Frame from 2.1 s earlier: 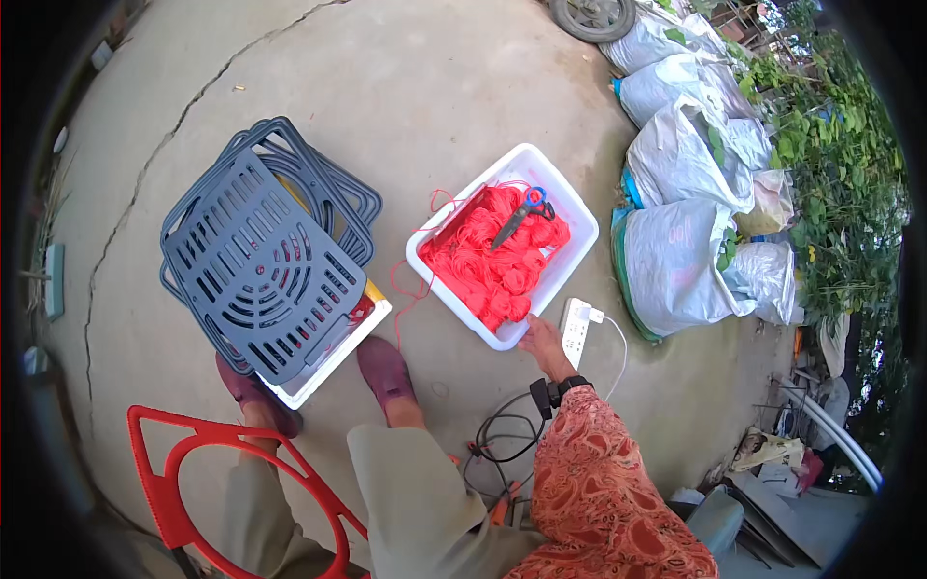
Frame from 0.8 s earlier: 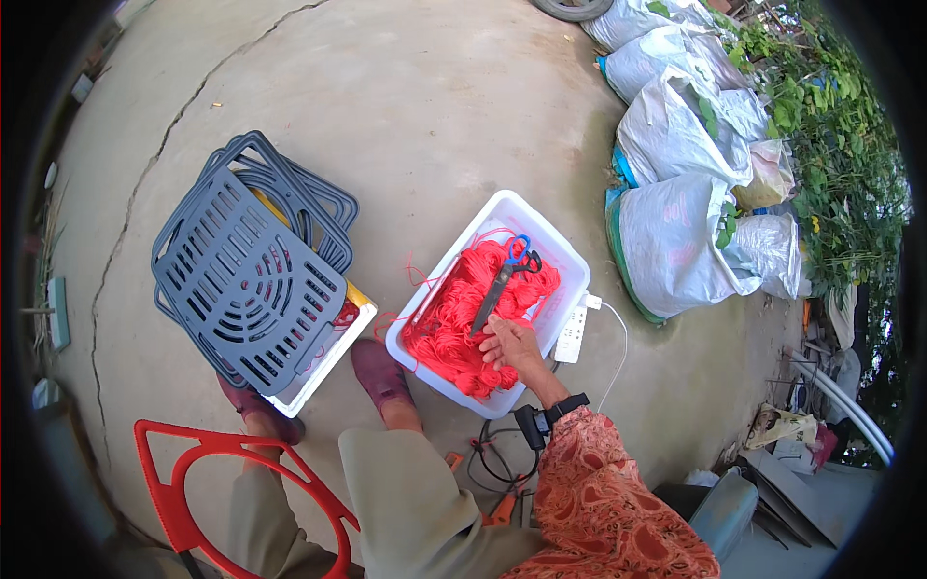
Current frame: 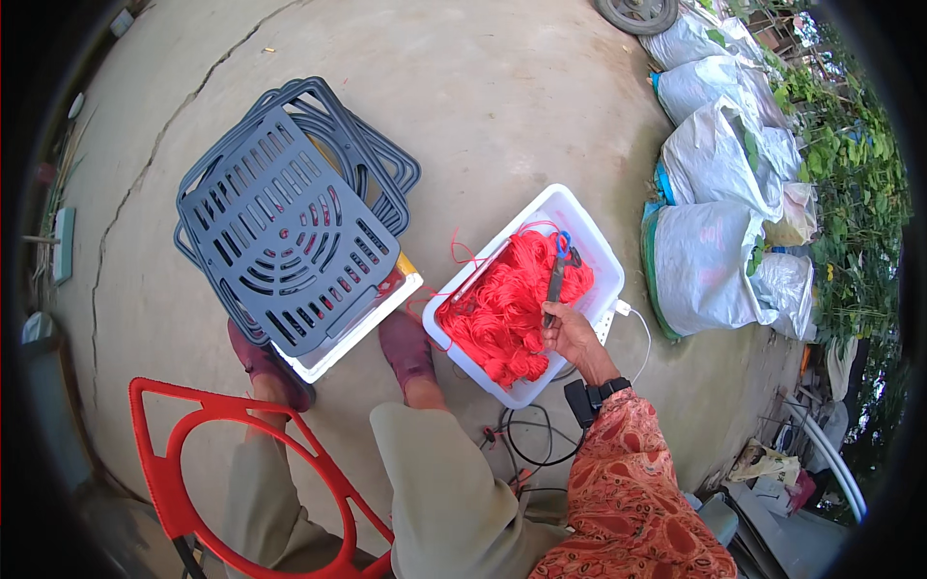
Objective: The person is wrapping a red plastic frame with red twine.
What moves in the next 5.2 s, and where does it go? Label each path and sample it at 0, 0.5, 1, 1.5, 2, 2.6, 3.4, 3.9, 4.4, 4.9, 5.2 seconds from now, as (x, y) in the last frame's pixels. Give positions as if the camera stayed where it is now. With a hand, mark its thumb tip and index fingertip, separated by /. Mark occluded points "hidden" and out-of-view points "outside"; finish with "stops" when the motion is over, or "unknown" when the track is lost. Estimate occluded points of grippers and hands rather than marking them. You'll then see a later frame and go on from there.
blue-handled scissors: (559, 271) (536, 274) stops
smartphone in a red case: (477, 276) (477, 276) (484, 274) (489, 278) (488, 277) (496, 272) (550, 226) (551, 227) (543, 227) stops
right hand: (547, 302)/(549, 314) (493, 301)/(485, 285) (486, 294)/(476, 279) (490, 301)/(489, 294) (498, 285)/(501, 269) (514, 250)/(521, 249) (578, 211)/(575, 217) (568, 221)/(581, 214) (488, 299)/(482, 296) stops

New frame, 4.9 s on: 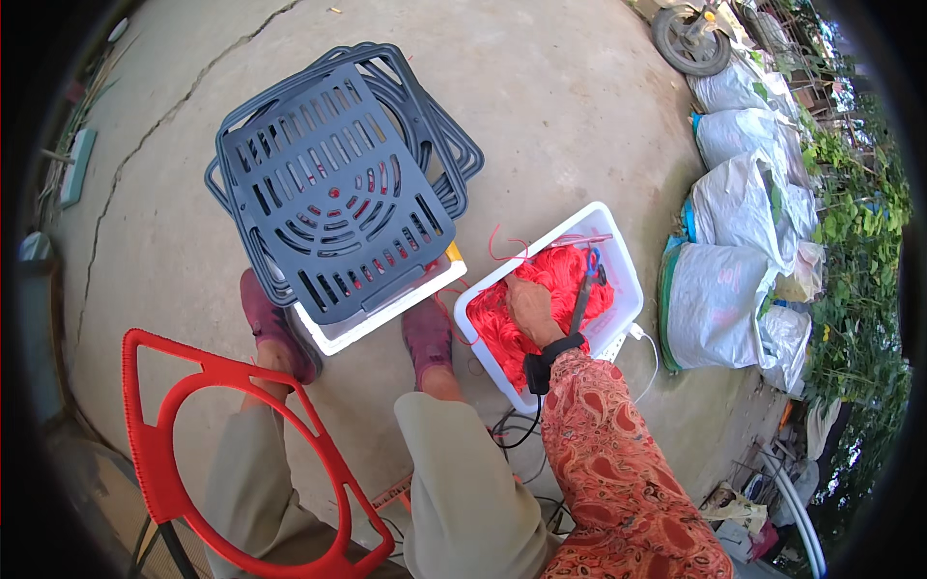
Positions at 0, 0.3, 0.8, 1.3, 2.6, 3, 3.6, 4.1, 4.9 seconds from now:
red twine-wrapped plastic frame: (249, 472) (249, 470) (249, 474) (248, 472) outside outside outside outside hidden
small bundle of red twine: hidden hidden hidden hidden (633, 495) outside outside outside outside
right hand: (510, 293)/(508, 287) (507, 297)/(508, 294) (501, 279)/(503, 286) (497, 279)/(495, 284) (663, 474)/(640, 476) outside outside outside outside

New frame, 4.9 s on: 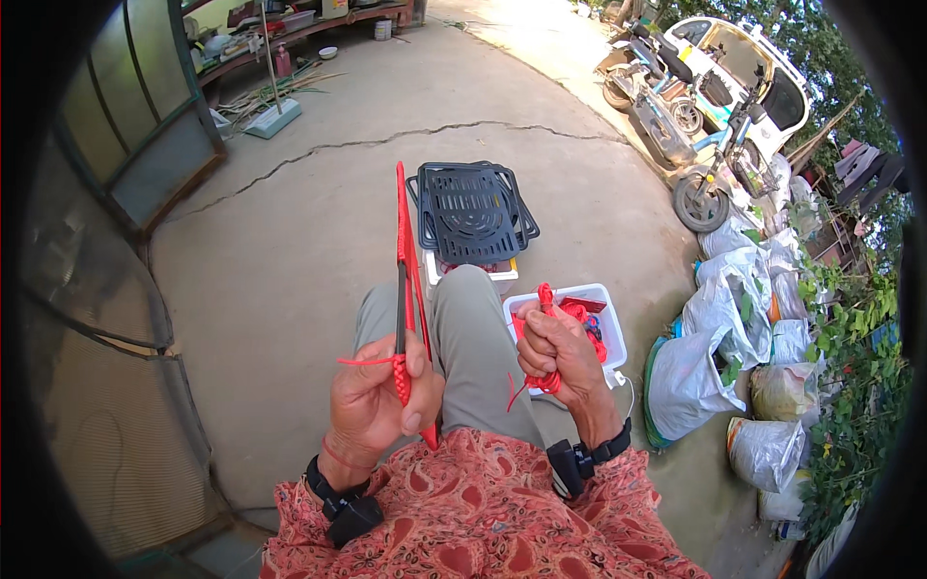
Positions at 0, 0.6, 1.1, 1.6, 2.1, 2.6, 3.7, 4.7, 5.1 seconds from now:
red twine-wrapped plastic frame: (413, 311) (413, 306) (428, 308) (423, 325) (428, 358) (405, 349) (414, 316) (417, 311) (422, 309)
small bundle of red twine: (546, 340) (519, 342) (528, 327) (496, 280) (463, 240) (478, 251) (451, 343) (476, 366) (445, 387)
left hand: (383, 349)/(413, 368) (348, 366)/(376, 403) (355, 391)/(384, 391) (362, 344)/(376, 330) (402, 370)/(407, 349) (375, 357)/(378, 332) (357, 374)/(364, 357) (328, 358)/(346, 359) (358, 384)/(361, 375)
right hand: (536, 314)/(525, 316) (509, 316)/(499, 319) (514, 299)/(503, 305) (502, 221)/(469, 232) (487, 160)/(460, 182) (493, 179)/(472, 207) (436, 371)/(439, 392) (451, 382)/(429, 354) (424, 404)/(408, 392)

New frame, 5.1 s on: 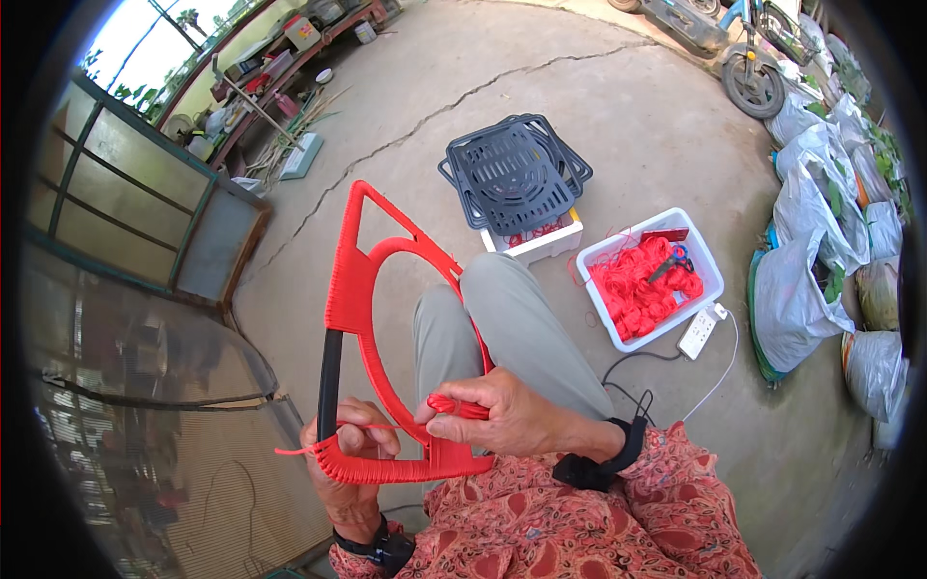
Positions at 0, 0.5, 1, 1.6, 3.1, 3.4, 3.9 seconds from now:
red twine-wrapped plastic frame: (408, 340) (399, 342) (394, 350) (397, 352) (542, 308) stops
small bundle of red twine: (459, 408) (435, 421) (459, 403) (456, 374) (657, 303) (649, 311) (643, 306)
left hand: (350, 433)/(364, 418) (372, 441)/(379, 420) (358, 431)/(378, 419) (341, 426)/(373, 406) (606, 345)/(625, 353) (612, 360)/(627, 376) (611, 371)/(622, 387)
right hand: (434, 433)/(425, 419) (405, 453)/(409, 436) (428, 436)/(436, 428) (428, 379)/(431, 384) (634, 304)/(638, 294) (625, 317)/(627, 307) (623, 309)/(618, 311)

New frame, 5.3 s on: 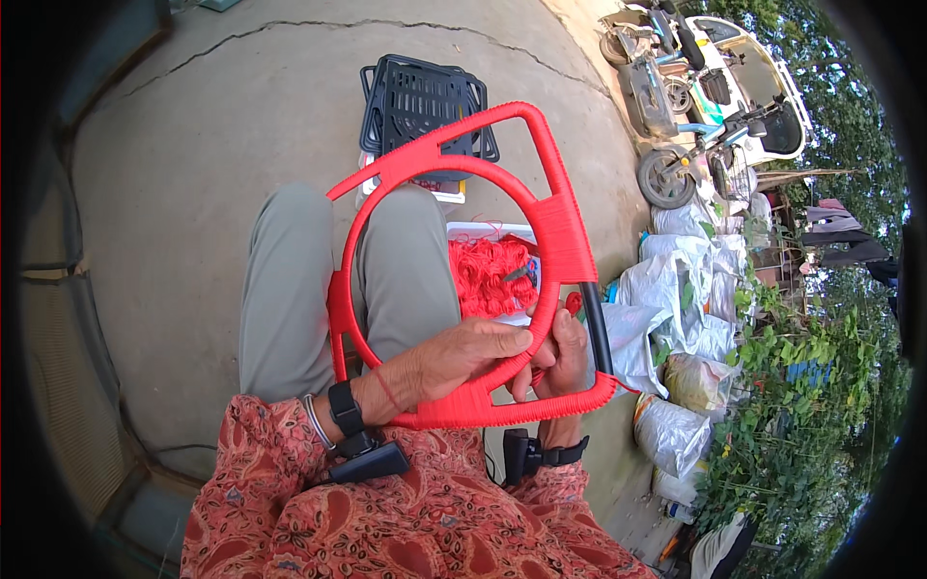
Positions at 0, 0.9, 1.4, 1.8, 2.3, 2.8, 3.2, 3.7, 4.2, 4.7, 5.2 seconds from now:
small bundle of red twine: (566, 318) (567, 320) (568, 331) (589, 375) (580, 402) (576, 405) (574, 404) (572, 406) stops
left hand: (529, 331)/(545, 365) (536, 350)/(537, 377) (546, 342)/(545, 371) (545, 336)/(542, 361) (526, 296)/(555, 337) (547, 317)/(546, 345) (520, 326)/(530, 355) (528, 349)/(528, 366) (519, 357)/(525, 371) (519, 344)/(527, 366) (529, 353)/(521, 377)
right hand: (565, 311)/(534, 308) (556, 314)/(538, 315) (574, 316)/(550, 317) (624, 339)/(594, 330) (616, 385)/(579, 366) (612, 390)/(576, 376) (610, 385)/(575, 380) (610, 388)/(574, 380) stops

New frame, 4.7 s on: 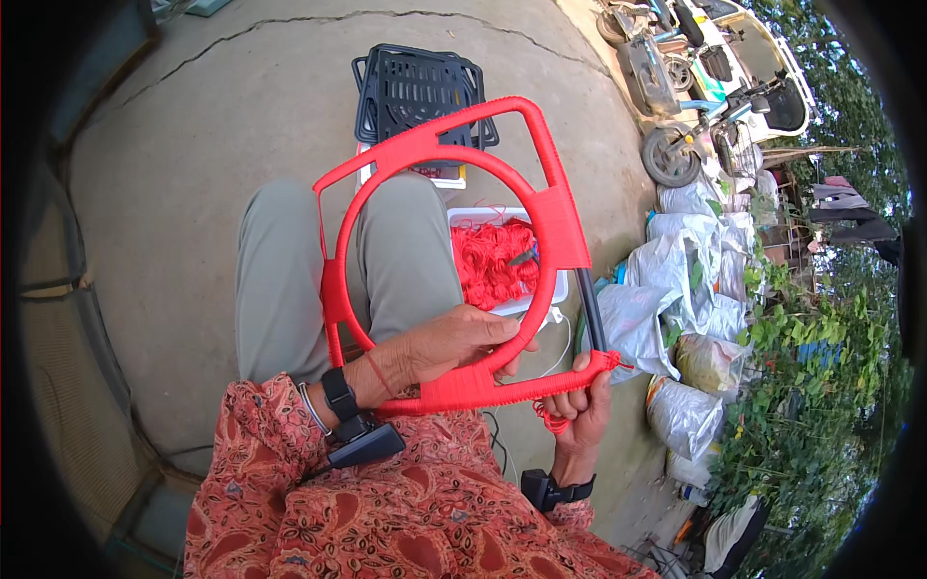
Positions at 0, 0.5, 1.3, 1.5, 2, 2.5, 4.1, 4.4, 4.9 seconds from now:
red twine-wrapped plastic frame: (445, 261) (445, 263) (445, 268) (445, 267) (440, 264) (416, 256) (427, 265) (434, 265) (439, 269)
small bundle of red twine: (579, 394) (575, 397) (552, 389) (553, 388) (550, 385) (547, 381) (560, 390) (563, 393) (562, 400)
left hand: (522, 333)/(532, 354) (534, 341)/(526, 366) (540, 337)/(531, 351) (538, 336)/(528, 354) (538, 345)/(524, 360) (524, 341)/(514, 347) (511, 351)/(519, 347) (516, 350)/(523, 347) (509, 344)/(521, 348)
right hand: (614, 376)/(577, 371) (615, 379)/(577, 373) (586, 361)/(565, 360) (586, 361)/(565, 359) unknown

